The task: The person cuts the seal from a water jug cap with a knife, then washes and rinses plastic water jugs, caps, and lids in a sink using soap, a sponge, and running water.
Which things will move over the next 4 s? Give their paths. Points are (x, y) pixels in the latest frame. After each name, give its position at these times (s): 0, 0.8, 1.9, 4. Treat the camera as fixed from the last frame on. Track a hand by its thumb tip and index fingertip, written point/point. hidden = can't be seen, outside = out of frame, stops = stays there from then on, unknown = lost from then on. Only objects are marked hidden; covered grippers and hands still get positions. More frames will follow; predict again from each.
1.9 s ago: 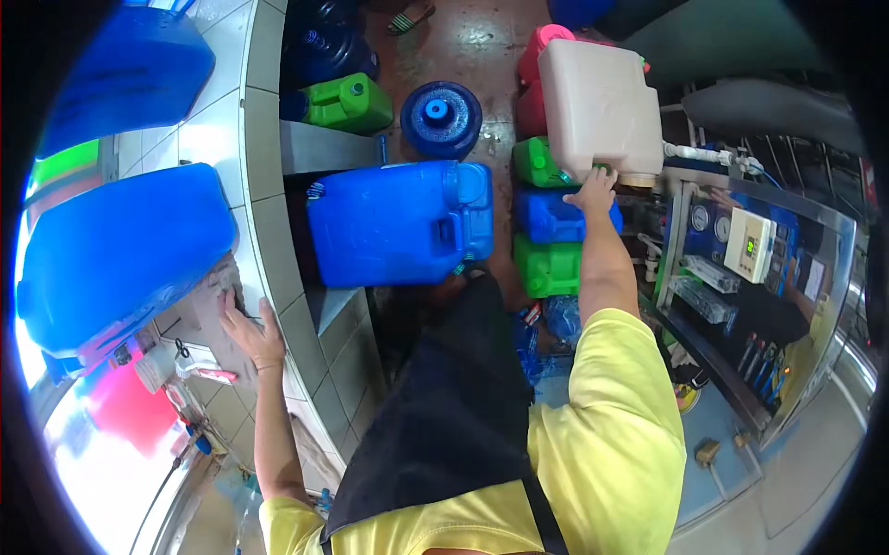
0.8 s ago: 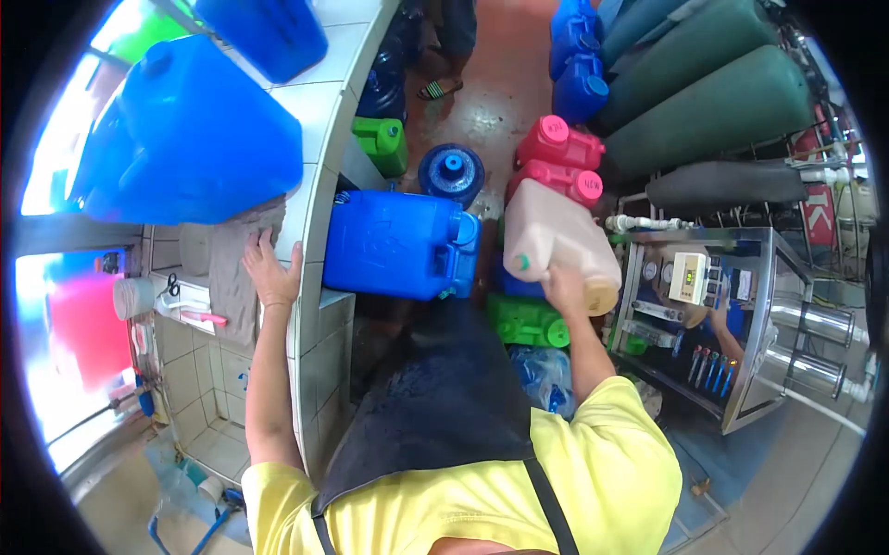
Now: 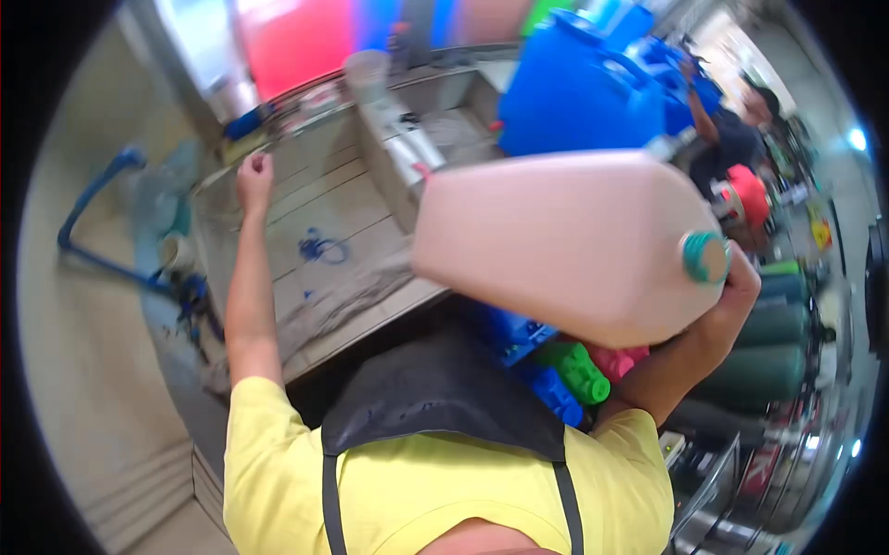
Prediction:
translucent white water jug with cream lid: (569, 247) (268, 221) (277, 201) (276, 191)
small green screw cap: (704, 257) hidden (224, 218) (268, 287)
left hand: (269, 153)/(264, 154) (216, 201)/(212, 195) (217, 225)/(215, 221) (252, 275)/(252, 278)
right hand: (694, 258)/(698, 240) (243, 212)/(239, 198) (244, 195)/(237, 185) (248, 193)/(246, 182)

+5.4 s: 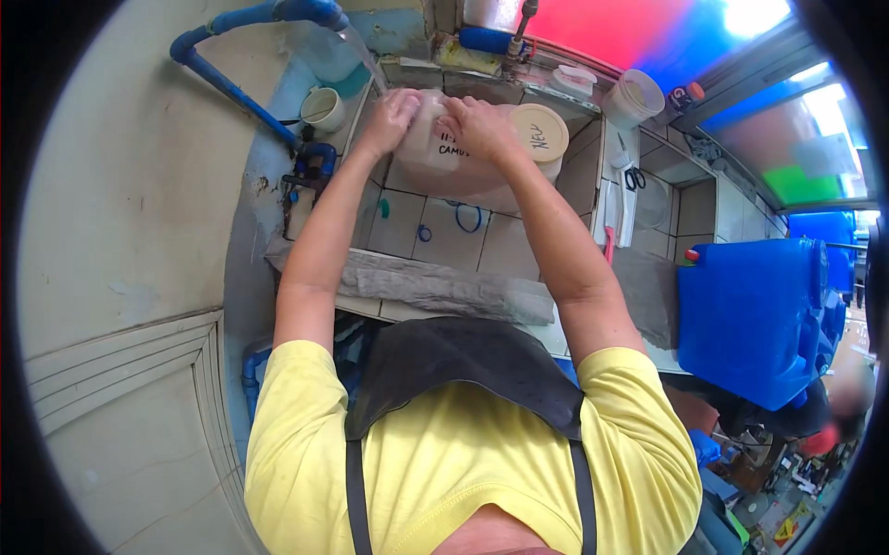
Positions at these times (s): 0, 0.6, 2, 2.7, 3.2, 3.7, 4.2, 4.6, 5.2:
left hand: (419, 98)/(415, 94) (405, 96)/(393, 96) (414, 100)/(391, 108) (408, 109)/(403, 114) (414, 107)/(415, 100) (409, 104)/(398, 115) (407, 115)/(400, 111) (414, 108)/(394, 130) (416, 123)/(405, 112)
right hand: (445, 118)/(448, 103) (445, 123)/(454, 111) (442, 124)/(446, 108) (443, 123)/(448, 109) (441, 130)/(451, 114) (437, 135)/(446, 118) (439, 136)/(448, 121) (439, 132)/(445, 114) (443, 129)/(446, 113)

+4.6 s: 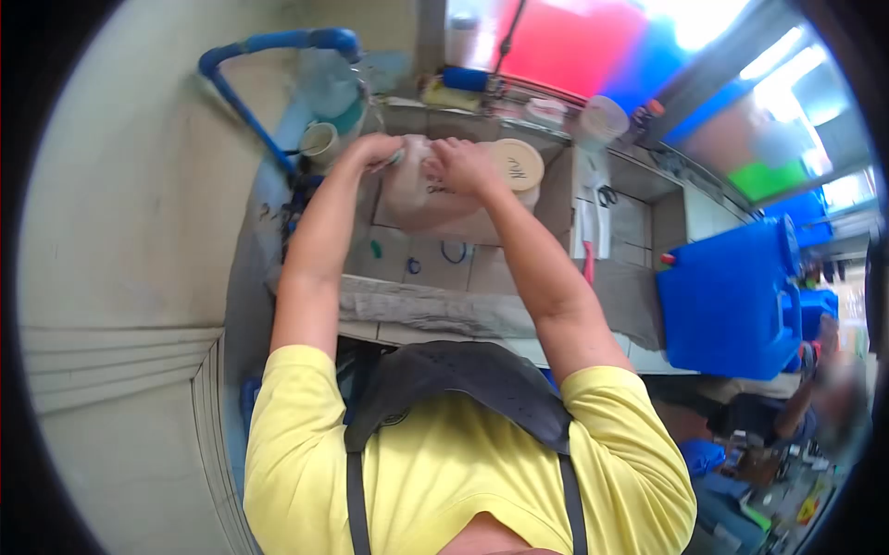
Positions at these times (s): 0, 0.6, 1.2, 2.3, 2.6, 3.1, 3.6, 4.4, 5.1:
left hand: (405, 143)/(386, 164) (409, 155)/(398, 146) (400, 140)/(386, 149) (400, 145)/(390, 152) (398, 145)/(385, 159) (391, 125)/(383, 154) (401, 131)/(394, 136) stops

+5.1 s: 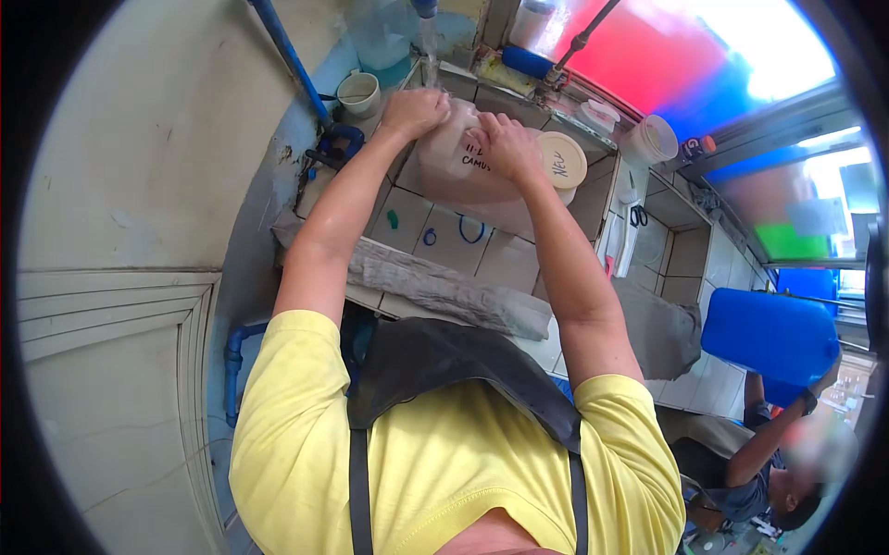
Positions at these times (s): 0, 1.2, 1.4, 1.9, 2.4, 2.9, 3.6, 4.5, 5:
translucent white water jug with cream lid: (493, 161) (495, 162) (494, 163) (496, 162) (465, 139) (477, 136) (470, 142) stops
thin pale green sponge: hidden hidden hidden hidden hidden (638, 141) (542, 121) (542, 111) (467, 118)
left hand: (450, 102)/(439, 102) (448, 105)/(431, 104) (447, 99)/(426, 110) (442, 113)/(443, 102) (419, 139)/(418, 96) (448, 123)/(442, 100) (460, 103)/(440, 104) (465, 113)/(442, 108) (459, 106)/(448, 106)
right hand: (476, 131)/(483, 119) (477, 130)/(484, 120) (476, 130)/(484, 120) (474, 124)/(478, 118) (403, 82)/(417, 93) (649, 109)/(657, 115) (539, 121)/(550, 100) (548, 93)/(548, 108) (468, 134)/(479, 103)

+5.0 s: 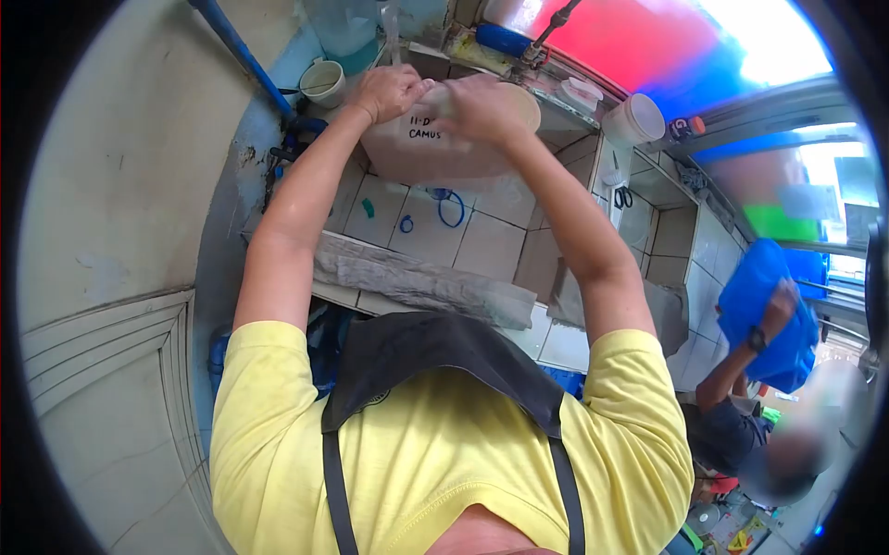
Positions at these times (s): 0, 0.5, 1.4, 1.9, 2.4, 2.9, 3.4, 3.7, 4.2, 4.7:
translucent white water jug with cream lid: (444, 133) (410, 150) (462, 144) (467, 168) (462, 149) (434, 140) (437, 135) (414, 136) (452, 149) (466, 170)
thin pale green sponge: (438, 103) (391, 74) (466, 182) (543, 155) (533, 171) (447, 112) (433, 117) (388, 57) (493, 199) (540, 146)
left hand: (429, 90)/(417, 90) (423, 112)/(412, 112) (424, 104)/(417, 110) (415, 139)/(414, 127) (441, 122)/(449, 99) (420, 88)/(395, 68) (397, 74)/(372, 67) (432, 126)/(417, 108) (399, 139)/(396, 139) (396, 162)/(402, 145)
right hand: (439, 120)/(451, 85) (390, 80)/(410, 69) (456, 182)/(475, 155) (552, 139)/(556, 138) (550, 165)/(538, 169) (444, 118)/(464, 107) (431, 120)/(451, 119) (384, 67)/(396, 60) (486, 184)/(497, 184) (548, 145)/(545, 151)

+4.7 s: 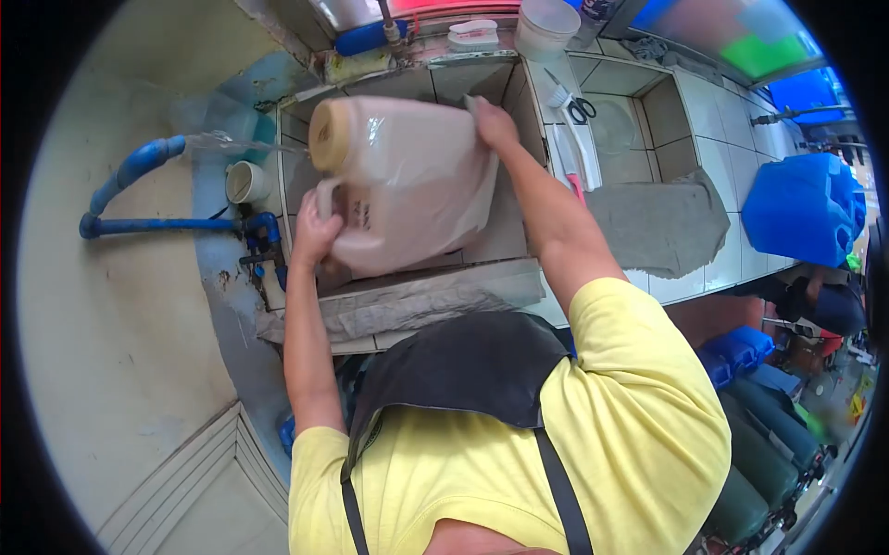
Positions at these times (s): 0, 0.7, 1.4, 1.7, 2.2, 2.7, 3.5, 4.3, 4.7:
translucent white water jug with cream lid: (403, 180) (398, 183) (391, 160) (378, 146) (356, 158) (367, 146) (364, 158) (360, 195) (361, 203)
thin pale green sponge: (472, 105) (469, 131) (458, 95) (444, 116) (390, 87) (323, 126) hidden hidden hidden
left hand: (336, 214)/(334, 195) (343, 233)/(345, 224) (330, 208)/(333, 202) (320, 181)/(324, 165) (305, 131)/(295, 123) (299, 117)/(302, 114) (330, 129)/(306, 120) (316, 170)/(295, 172) (321, 161)/(303, 117)
right hand: (476, 101)/(483, 107) (474, 126)/(475, 118) (456, 92)/(459, 96) (429, 126)/(432, 96) (370, 95)/(397, 74) (331, 144)/(320, 123) (317, 115)/(327, 105) (342, 187)/(354, 157) (357, 203)/(348, 171)

